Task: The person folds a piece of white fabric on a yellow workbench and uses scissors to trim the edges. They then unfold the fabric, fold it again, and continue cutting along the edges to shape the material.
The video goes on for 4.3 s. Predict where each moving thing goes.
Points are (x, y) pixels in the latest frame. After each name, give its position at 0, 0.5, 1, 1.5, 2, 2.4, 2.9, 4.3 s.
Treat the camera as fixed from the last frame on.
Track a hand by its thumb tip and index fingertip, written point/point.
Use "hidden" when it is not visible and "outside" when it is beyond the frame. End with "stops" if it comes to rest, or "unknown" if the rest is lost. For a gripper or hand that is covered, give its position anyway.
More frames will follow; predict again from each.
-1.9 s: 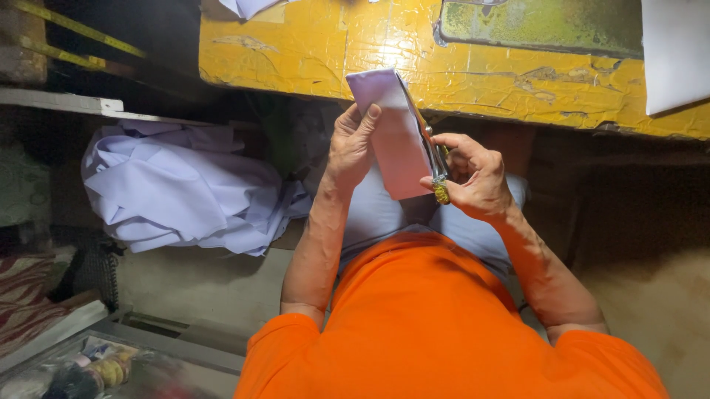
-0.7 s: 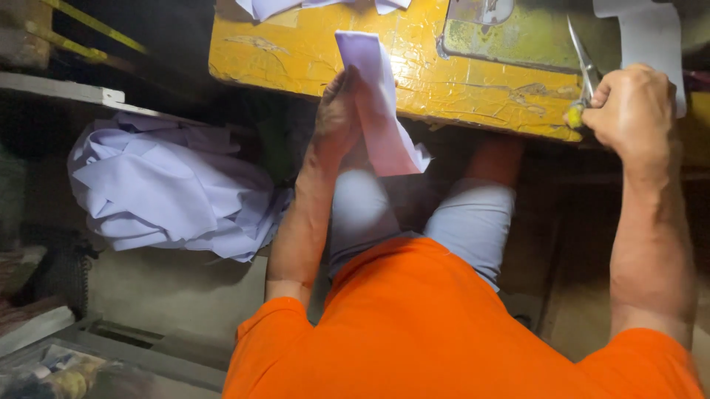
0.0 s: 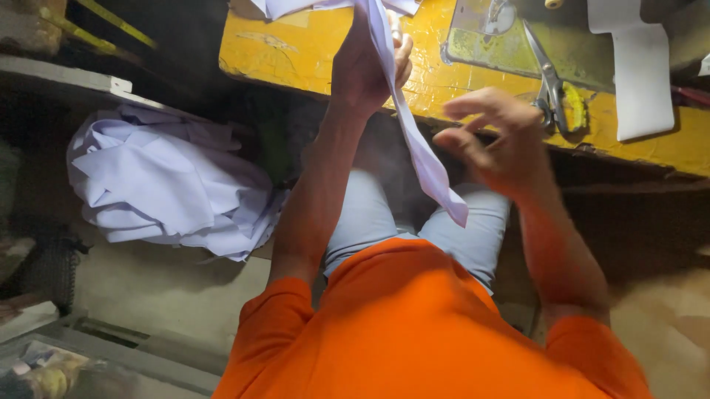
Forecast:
white fabric strip: (404, 116) (406, 117) (406, 105) (411, 156) (416, 162) (428, 131) (434, 139) (424, 151)
left hand: (363, 12)/(392, 35) (369, 33)/(385, 43) (373, 26)/(384, 49) (376, 57)/(430, 37) (408, 61)/(396, 39) (427, 68)/(433, 61) (445, 103)/(452, 76) (427, 99)/(449, 96)
right hand: (436, 135)/(445, 111) (425, 181)/(432, 137) (429, 145)/(430, 134) (428, 108)/(426, 87) (437, 128)/(431, 102) (471, 54)/(466, 32) (461, 78)/(463, 73) (460, 103)/(463, 98)

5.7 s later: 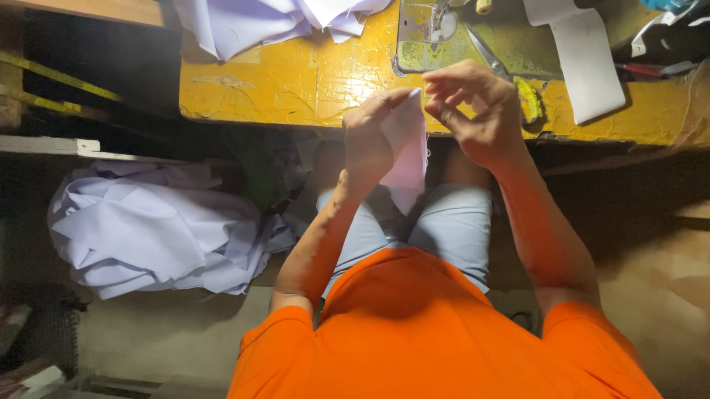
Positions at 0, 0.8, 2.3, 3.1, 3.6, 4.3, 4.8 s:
white fabric strip: (407, 150) (404, 131) (420, 150) (411, 141) (402, 145) (418, 152) (340, 117)
left hand: (411, 110)/(411, 93) (390, 97)/(392, 76) (418, 120)/(421, 108) (408, 113)/(412, 106) (398, 107)/(404, 106) (404, 151)/(402, 151) (329, 105)/(318, 104)
right hand: (424, 105)/(426, 79) (430, 125)/(415, 104) (425, 87)/(424, 93) (423, 89)/(421, 94) (416, 137)/(421, 111) (448, 98)/(450, 116) (430, 77)/(431, 85)

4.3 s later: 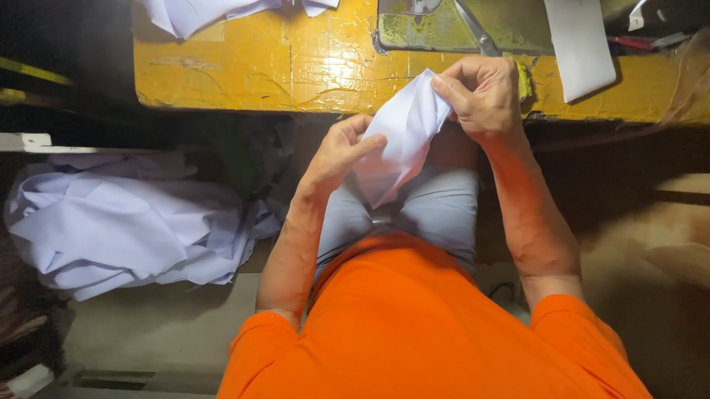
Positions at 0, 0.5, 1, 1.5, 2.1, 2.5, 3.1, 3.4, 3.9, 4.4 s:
white fabric strip: (402, 137) (315, 101) (275, 27) (277, 23) (281, 18) (282, 19) (283, 23) (281, 19) (285, 9) (282, 9)
left hand: (386, 137)/(385, 136) (303, 87)/(290, 87) (389, 22)/(384, 31) (394, 30)/outside (390, 22)/(394, 6) (385, 11)/(388, 16) (403, 7)/(396, 11) outside outside outside
right hand: (432, 78)/(435, 97) (412, 54)/(414, 63) (412, 29)/(429, 36) (415, 34)/(416, 13) (421, 27)/(421, 22) (422, 29)/(422, 22) (423, 21)/(423, 16) (423, 7)/(427, 0) outside/(431, 4) (544, 12)/(537, 19)

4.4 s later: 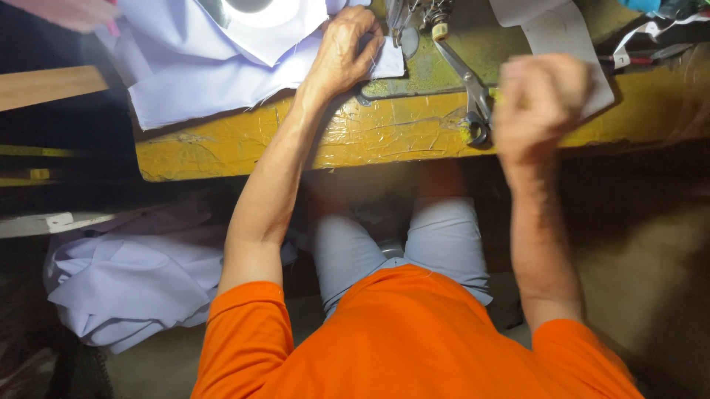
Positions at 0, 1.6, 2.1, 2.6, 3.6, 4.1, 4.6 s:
white fabric strip: (261, 82) (260, 79) (260, 85) (231, 118) (221, 142) (218, 145) (210, 150)
scissors with yellow-wrapped handle: (475, 93) (475, 93) (475, 93) (475, 93) (475, 125) (430, 133) (493, 116)
left hand: (372, 36)/(370, 44) (379, 42)/(373, 47) (381, 50)/(372, 59) (356, 120)/(334, 125) (349, 139)/(337, 139) (348, 141)/(335, 142) (325, 120)/(313, 128)

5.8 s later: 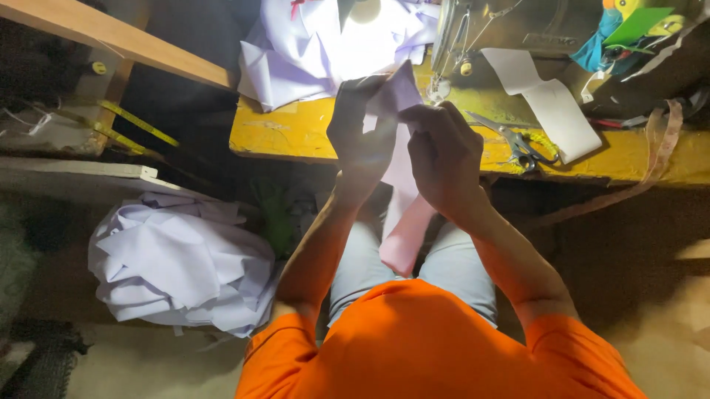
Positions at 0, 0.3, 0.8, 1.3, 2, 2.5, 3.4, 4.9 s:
white fabric strip: (404, 177) (402, 171) (400, 194) (407, 201) (404, 200) (409, 183) (424, 170) (415, 167)
left hand: (400, 100)/(385, 84) (382, 104)/(369, 88) (387, 124)/(380, 110) (383, 136)/(378, 120) (398, 147)/(397, 133) (384, 134)/(394, 117) (411, 147)/(417, 143) (414, 156)/(422, 155)
right hand: (430, 128)/(404, 121) (410, 147)/(392, 138) (392, 164)/(382, 154) (393, 159)/(389, 148) (404, 132)/(407, 130) (394, 178)/(410, 118) (420, 127)/(421, 133) (427, 139)/(427, 153)

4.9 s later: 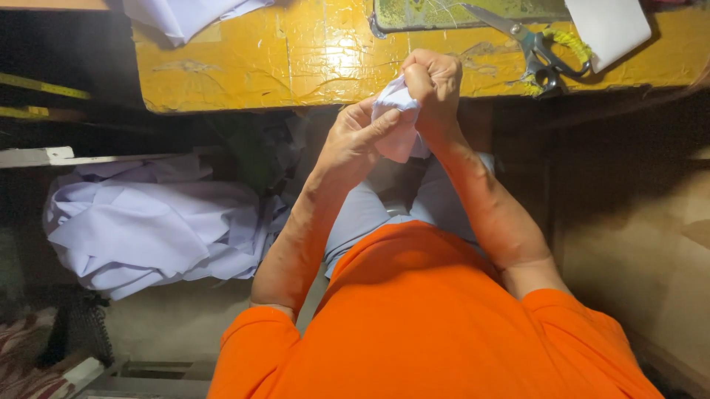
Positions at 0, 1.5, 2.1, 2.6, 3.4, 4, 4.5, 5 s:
white fabric strip: (397, 120) (379, 155) (370, 162) (371, 164) (381, 163) (380, 171) (368, 139) (387, 142)
left hand: (395, 112)/(405, 103) (360, 131)/(366, 128) (359, 139)/(356, 150) (370, 158)/(351, 167) (376, 157)/(362, 162) (381, 161)/(374, 158) (342, 120)/(340, 99) (387, 121)/(384, 115)
right hand: (410, 73)/(411, 94) (386, 112)/(387, 128) (380, 128)/(371, 138) (362, 114)/(390, 145) (374, 108)/(400, 141) (370, 115)/(399, 144) (394, 151)/(391, 143) (387, 141)/(393, 106)

